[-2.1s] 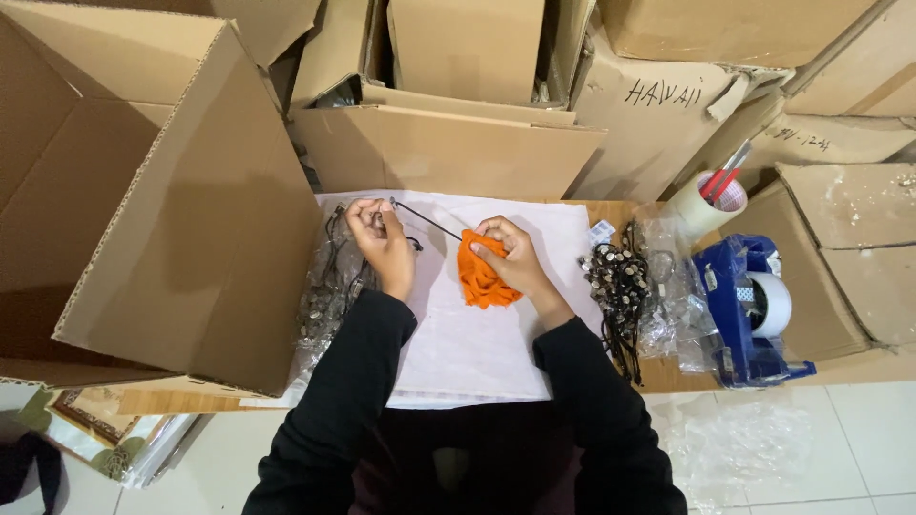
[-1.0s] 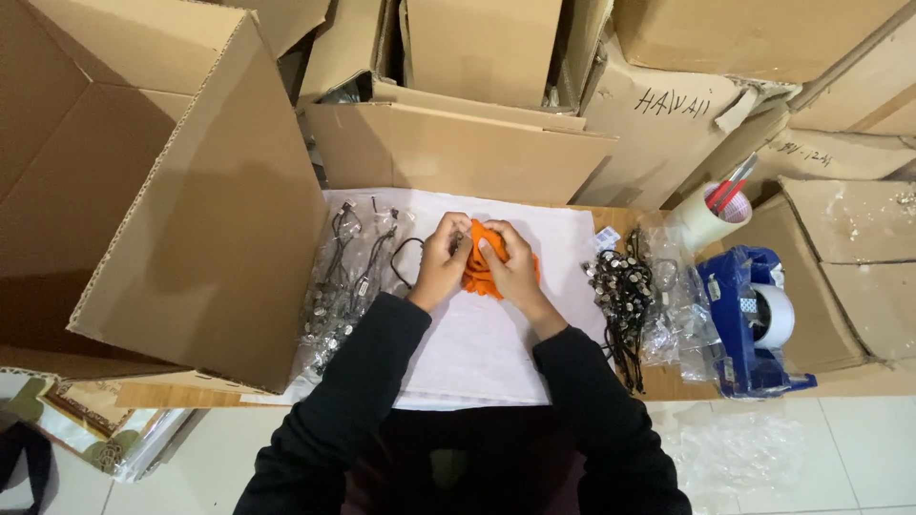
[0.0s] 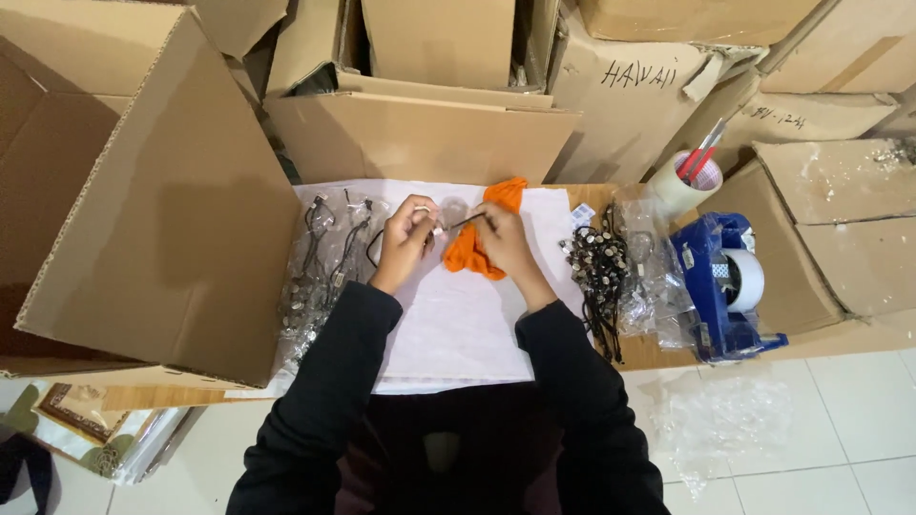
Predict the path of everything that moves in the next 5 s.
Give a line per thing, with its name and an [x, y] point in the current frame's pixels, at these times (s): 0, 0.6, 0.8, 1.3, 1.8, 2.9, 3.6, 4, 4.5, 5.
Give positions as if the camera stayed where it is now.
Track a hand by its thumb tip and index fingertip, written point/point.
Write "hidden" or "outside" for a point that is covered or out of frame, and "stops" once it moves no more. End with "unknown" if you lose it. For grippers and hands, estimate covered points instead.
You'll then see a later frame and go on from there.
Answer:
black cord with metal beads: [434, 232] [467, 245] [496, 231] [497, 246] [456, 222] [454, 229] stops
left hand: [433, 220]/[438, 212] [459, 262]/[459, 253] [448, 255]/[446, 248] [441, 227]/[453, 216] [433, 220]/[434, 189] [448, 224]/[440, 196] [445, 230]/[437, 196] [456, 242]/[435, 191] [449, 236]/[436, 191] [440, 232]/[419, 189]
right hand: [477, 220]/[469, 217] [552, 189]/[566, 177] [603, 191]/[619, 189] [577, 183]/[584, 168] [467, 227]/[474, 222] [449, 232]/[452, 225] [454, 230]/[458, 228] [454, 229]/[458, 225] [454, 228]/[454, 225] [449, 230]/[447, 226]

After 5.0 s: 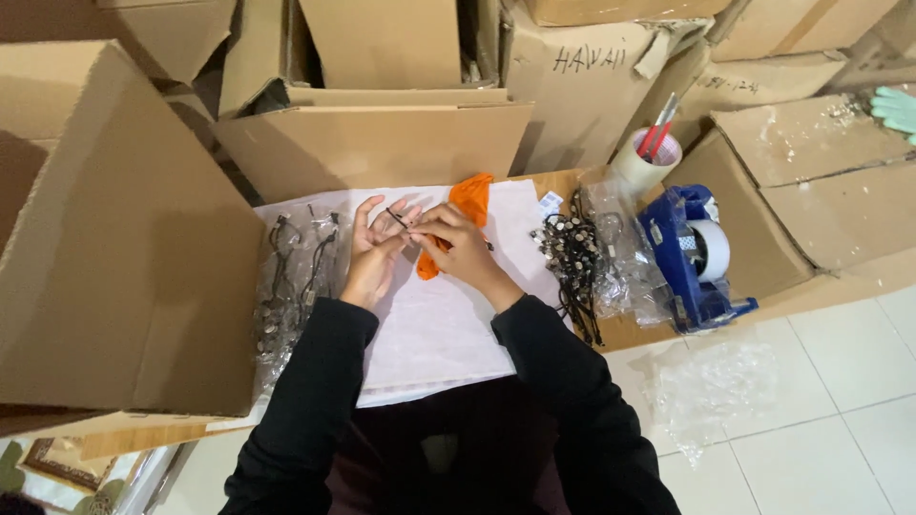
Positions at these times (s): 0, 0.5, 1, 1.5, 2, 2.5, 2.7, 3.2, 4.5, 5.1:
black cord with metal beads: [422, 236] [417, 237] [430, 226] [428, 227] [426, 231] [425, 214] [408, 203] [410, 214] [420, 215] [422, 218]
left hand: [407, 239]/[380, 198] [404, 239]/[383, 200] [412, 230]/[408, 212] [414, 219]/[414, 212] [410, 218]/[412, 211] [402, 215]/[393, 197] [392, 207]/[378, 190] [403, 215]/[378, 208] [414, 218]/[392, 196] [416, 219]/[391, 201]
right hand: [412, 237]/[410, 233] [411, 237]/[410, 233] [423, 219]/[425, 213] [421, 217]/[423, 210] [422, 213]/[420, 205] [414, 211]/[413, 202] [403, 204]/[403, 194] [413, 206]/[404, 200] [422, 214]/[418, 205] [424, 211]/[419, 205]

